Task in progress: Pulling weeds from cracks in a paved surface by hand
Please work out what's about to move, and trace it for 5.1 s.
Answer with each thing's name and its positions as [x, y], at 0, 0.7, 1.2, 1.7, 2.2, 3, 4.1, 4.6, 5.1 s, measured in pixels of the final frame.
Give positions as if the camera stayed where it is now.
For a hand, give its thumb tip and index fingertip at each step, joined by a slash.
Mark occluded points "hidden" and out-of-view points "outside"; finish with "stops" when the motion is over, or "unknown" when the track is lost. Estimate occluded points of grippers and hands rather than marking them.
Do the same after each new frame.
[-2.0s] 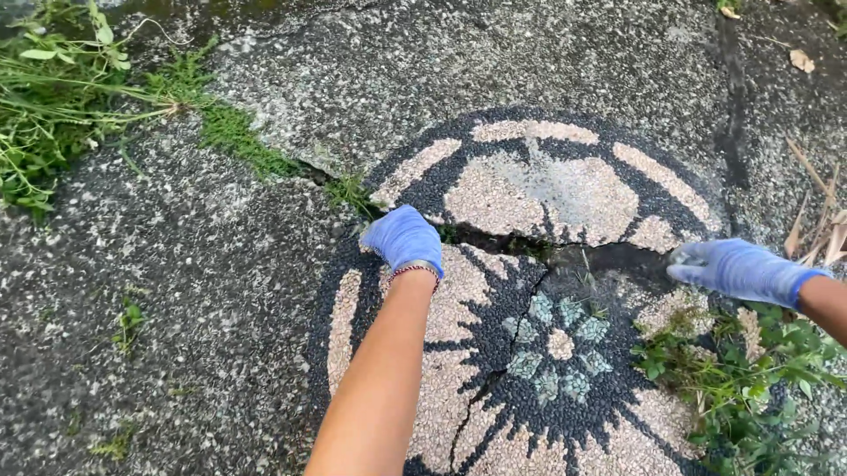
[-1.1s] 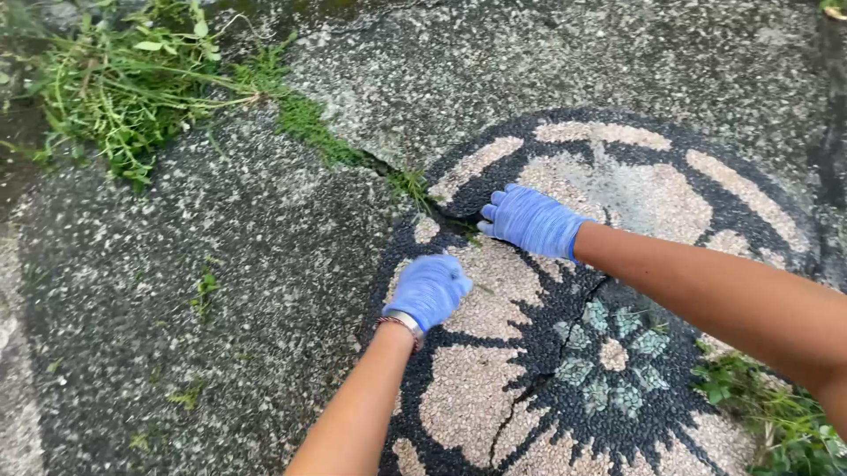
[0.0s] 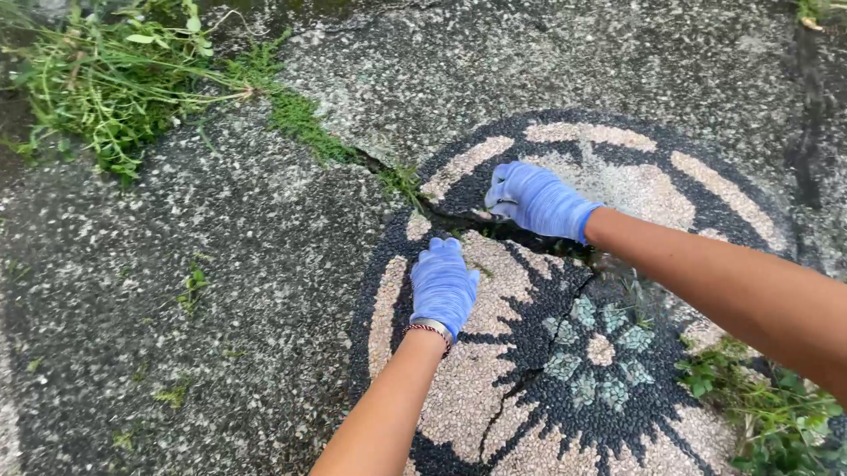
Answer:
left hand: [473, 274]/[453, 249] [453, 260]/[442, 254] [450, 260]/[449, 254] [455, 257]/[450, 251] [489, 281]/[486, 257] [462, 281]/[471, 262] [467, 273]/[468, 272] [709, 330]/[729, 340] [636, 308]/[625, 312]
right hand: [487, 214]/[494, 203] [463, 215]/[469, 214] [467, 233]/[465, 226] [485, 213]/[485, 209] [504, 236]/[496, 231] [518, 229]/[508, 231] [504, 215]/[504, 208] [836, 376]/outside [610, 233]/[609, 215]

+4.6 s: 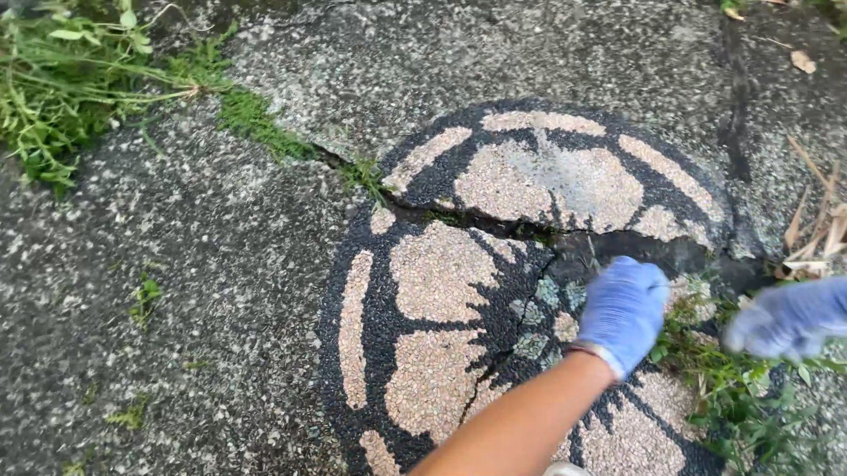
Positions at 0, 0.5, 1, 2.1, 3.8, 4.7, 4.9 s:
grassy weed tuft: [363, 176] [363, 176] [363, 176] [363, 176] [363, 176] [355, 191] [358, 182]
left hand: [640, 295]/[656, 304] [576, 281]/[567, 286] [392, 274]/[386, 258] [392, 269]/[381, 266] [381, 248]/[378, 250] [358, 199]/[346, 193] [364, 189]/[348, 185]
right hand: [756, 330]/[765, 320] [551, 212]/[549, 195] [450, 205]/[449, 199] [778, 291]/[785, 294] [582, 226]/[603, 231] [485, 167]/[498, 151] [485, 165]/[498, 150]

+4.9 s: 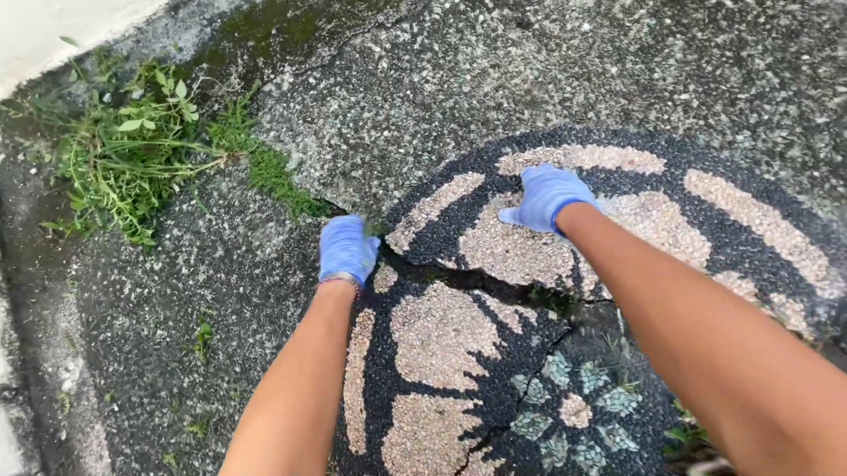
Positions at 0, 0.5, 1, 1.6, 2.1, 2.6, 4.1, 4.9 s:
grassy weed tuft: [372, 227] [303, 224] [404, 282] hidden hidden hidden hidden hidden
left hand: [373, 241]/[360, 235] [326, 222]/[310, 219] [432, 303]/[416, 306] [525, 327]/[525, 335] [451, 282]/[439, 285] [436, 268]/[434, 278] [597, 334]/[599, 339] [381, 228]/[383, 224]
right hand: [501, 215]/[528, 184] [500, 217]/[529, 186] [516, 222]/[540, 192] [513, 219]/[546, 191] [513, 227]/[542, 194] [511, 221]/[541, 190] [513, 218]/[545, 198] [519, 219]/[547, 184]

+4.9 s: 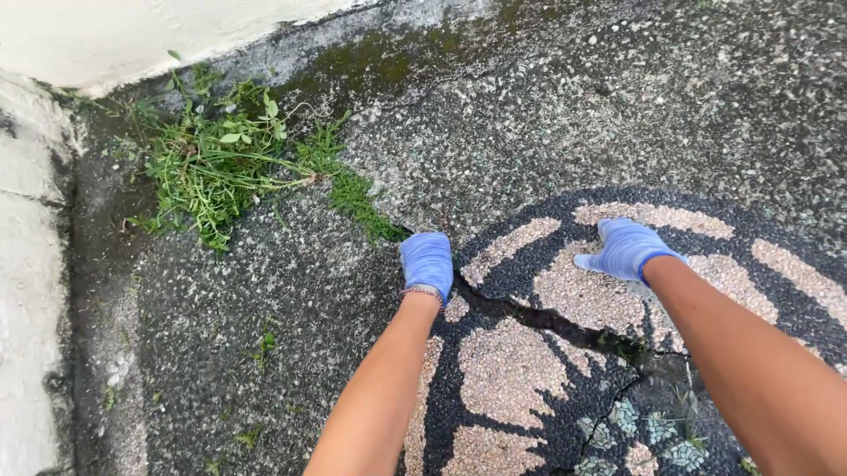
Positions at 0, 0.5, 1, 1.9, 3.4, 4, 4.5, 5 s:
left hand: [438, 257]/[440, 254] [430, 248]/[425, 241] [435, 250]/[425, 248] [422, 260]/[420, 251] [770, 459]/[762, 467] [503, 263]/[505, 279] [391, 239]/[402, 201] [387, 203]/[393, 201]

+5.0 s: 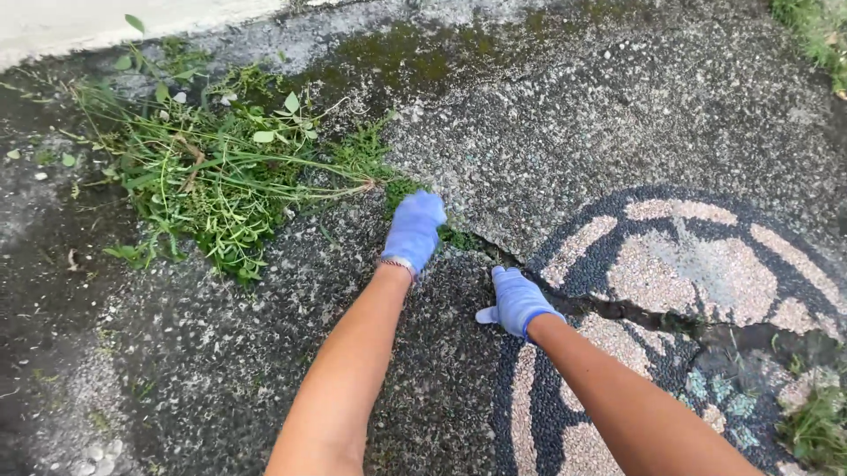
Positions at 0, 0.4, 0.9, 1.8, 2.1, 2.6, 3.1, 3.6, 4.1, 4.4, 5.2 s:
small-leaved weed clump: [401, 193] [401, 193] [401, 193] [401, 193] [401, 193] [401, 193] [401, 193] [401, 193] [402, 186] [410, 179] [417, 180]
left hand: [437, 221]/[437, 219] [427, 201]/[420, 205] [451, 237]/[444, 203] [434, 206]/[427, 173] [422, 224]/[418, 195] [407, 242]/[405, 219] [408, 233]/[403, 209] [397, 235]/[393, 211] [388, 237]/[383, 216] stops
right hand: [485, 313]/[497, 274] [485, 306]/[498, 266] [508, 242]/[522, 222] [476, 236]/[453, 217] [462, 237]/[454, 236] [463, 208]/[460, 200] [431, 229]/[430, 214] [455, 182]/[452, 189] [409, 198]/[406, 188] [420, 187]/[420, 179] [419, 206]/[417, 198]

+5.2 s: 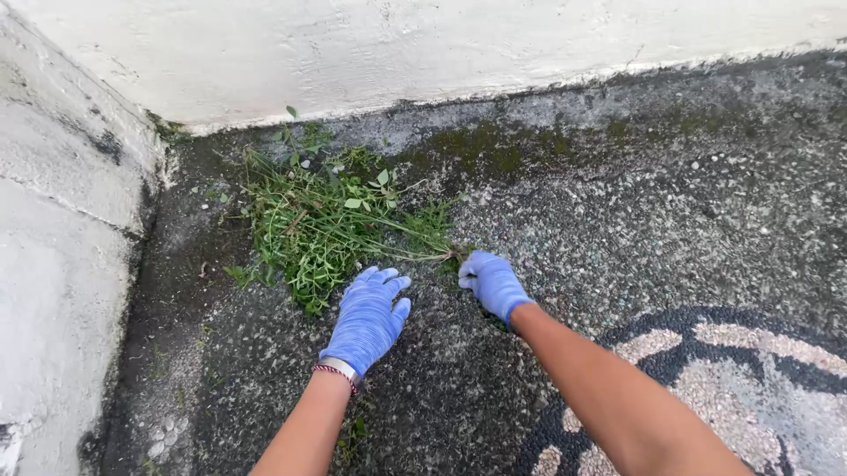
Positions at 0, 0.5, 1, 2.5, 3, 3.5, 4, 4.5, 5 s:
small-leaved weed clump: [458, 262] [469, 258] [483, 253] stops
left hand: [403, 305]/[407, 285] [412, 302]/[416, 282] [412, 298]/[416, 278] [417, 293]/[419, 275] [425, 296]/[429, 277] [420, 293]/[423, 275] [421, 293]/[423, 275] [423, 291]/[427, 272] [427, 291]/[431, 272]
right hand: [458, 285]/[458, 277] [476, 288]/[467, 269] [465, 279]/[465, 280] [504, 305]/[495, 295] [502, 328]/[493, 322] [507, 309]/[507, 312] [512, 311]/[507, 302] [511, 324]/[520, 319] [540, 343]/[535, 340]

